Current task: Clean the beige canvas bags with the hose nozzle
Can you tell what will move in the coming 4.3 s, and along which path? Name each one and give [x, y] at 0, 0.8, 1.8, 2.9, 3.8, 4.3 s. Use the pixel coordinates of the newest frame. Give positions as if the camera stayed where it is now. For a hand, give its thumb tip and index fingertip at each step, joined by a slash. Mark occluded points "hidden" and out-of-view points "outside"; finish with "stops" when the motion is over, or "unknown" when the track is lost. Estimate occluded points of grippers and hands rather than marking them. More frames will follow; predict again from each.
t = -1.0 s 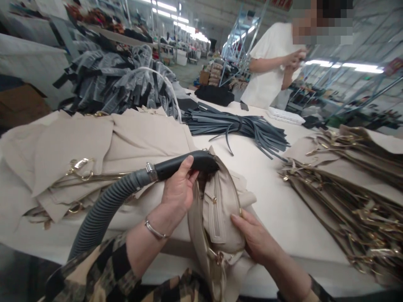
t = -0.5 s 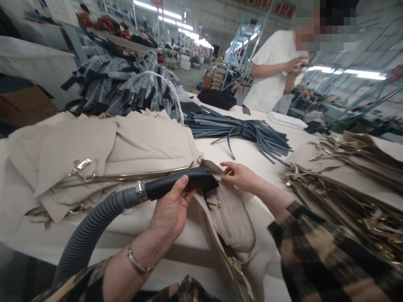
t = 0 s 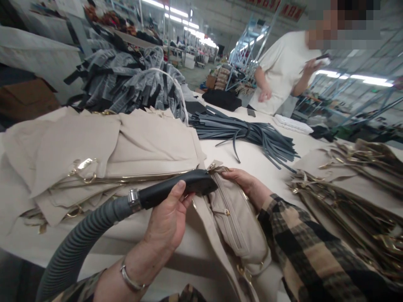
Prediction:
black nozzle with gray hose: [175, 188] [177, 195] [226, 230] [254, 213] [238, 219] [235, 219]
beige canvas bag: [236, 226] hidden [256, 198] [260, 191] [267, 199] [282, 206]
left hand: [184, 179]/[178, 179] [187, 187]/[185, 182] [242, 236]/[234, 221] [271, 217]/[260, 205] [253, 225]/[242, 211] [250, 225]/[241, 212]

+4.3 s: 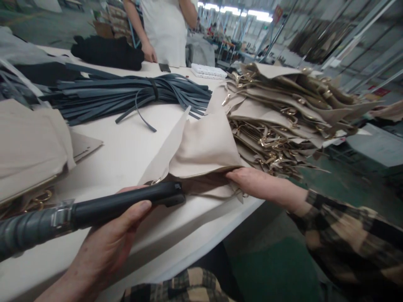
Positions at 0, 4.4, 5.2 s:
beige canvas bag: [28, 151] [28, 151] [168, 183]
right hand: [233, 181]/[225, 183] [103, 134]/[106, 137] [216, 170]/[220, 168]

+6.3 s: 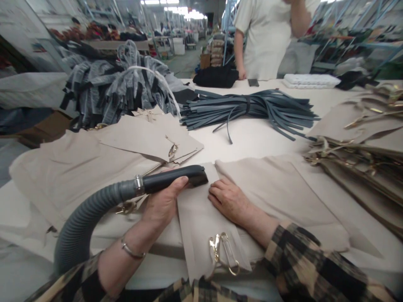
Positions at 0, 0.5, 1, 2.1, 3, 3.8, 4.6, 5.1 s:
black nozzle with gray hose: [174, 179] [143, 177] [162, 174] [168, 231] [140, 239] [115, 241] [140, 225] [166, 210]
beige canvas bag: [261, 201] [259, 208] [259, 208] [252, 196] [259, 197] [245, 206] [249, 206] [253, 202]
left hand: [190, 175]/[179, 170] [157, 174]/[153, 172] [171, 170]/[162, 170] [181, 241]/[182, 217] [147, 246]/[154, 222] [115, 243]/[126, 223] [148, 230]/[149, 212] [173, 210]/[171, 201]
right hand: [209, 194]/[211, 198] [202, 204]/[200, 192] [195, 197]/[193, 182] [215, 198]/[210, 195] [217, 197]/[212, 198] [214, 268]/[202, 253] [220, 247]/[210, 239] [226, 226]/[220, 223]

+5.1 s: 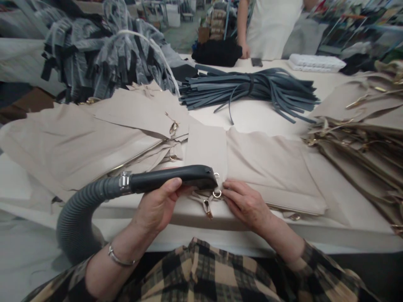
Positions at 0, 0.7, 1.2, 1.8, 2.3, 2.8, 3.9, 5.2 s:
black nozzle with gray hose: [173, 178] [103, 203] [171, 176] [176, 179] [189, 173] [163, 146] [149, 110] [181, 127]
beige canvas bag: [258, 169] [253, 171] [264, 168] [269, 167] [253, 166] [267, 167] [259, 176] [258, 173]
left hand: [181, 177]/[178, 171] [102, 203]/[111, 188] [175, 175]/[171, 170] [177, 181]/[176, 171] [194, 175]/[191, 168] [166, 141]/[166, 138] [149, 102]/[146, 106] [188, 121]/[180, 122]
right hand: [228, 197]/[222, 195] [196, 180]/[194, 186] [227, 161]/[226, 168] [233, 164]/[230, 170] [202, 139]/[207, 140] [213, 139]/[209, 141] [226, 138]/[225, 130] [213, 154]/[208, 151]

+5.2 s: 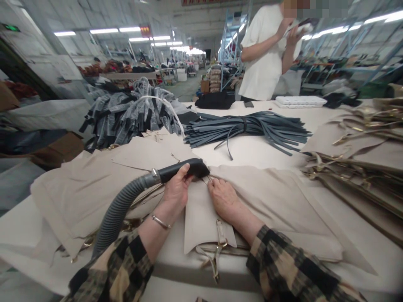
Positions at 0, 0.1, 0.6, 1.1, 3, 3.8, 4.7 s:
black nozzle with gray hose: [183, 169] [172, 170] [173, 207] [170, 230] [226, 235] [283, 241] [274, 178]
beige canvas bag: [261, 211] [262, 210] [260, 209] [259, 210] [240, 202] [244, 203] [232, 201]
left hand: [189, 163]/[182, 164] [178, 165]/[172, 166] [177, 205]/[175, 198] [174, 238]/[173, 216] [235, 246]/[232, 225] [300, 253]/[283, 234] [283, 178]/[273, 175]
right hand: [214, 190]/[210, 187] [214, 190]/[209, 187] [231, 224]/[222, 214] [218, 235]/[216, 212] [259, 282]/[257, 251] [264, 287]/[253, 262] [264, 217]/[266, 198]

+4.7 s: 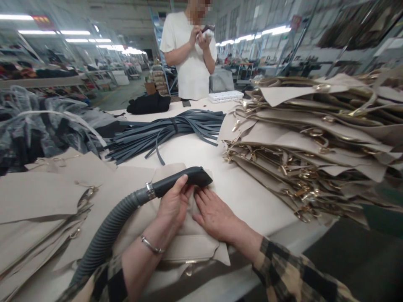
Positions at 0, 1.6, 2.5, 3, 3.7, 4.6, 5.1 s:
black nozzle with gray hose: [181, 179] outside [38, 256] [35, 266] [97, 217] [11, 249] [73, 265]
beige canvas bag: [157, 214] hidden [186, 215] [190, 213] [192, 212] [193, 197] [184, 198]
left hand: [188, 176]/[182, 175] outside [51, 242]/[50, 241] [48, 251]/[45, 249] [105, 208]/[104, 207] [26, 235]/[35, 227] [74, 263]/[83, 254]

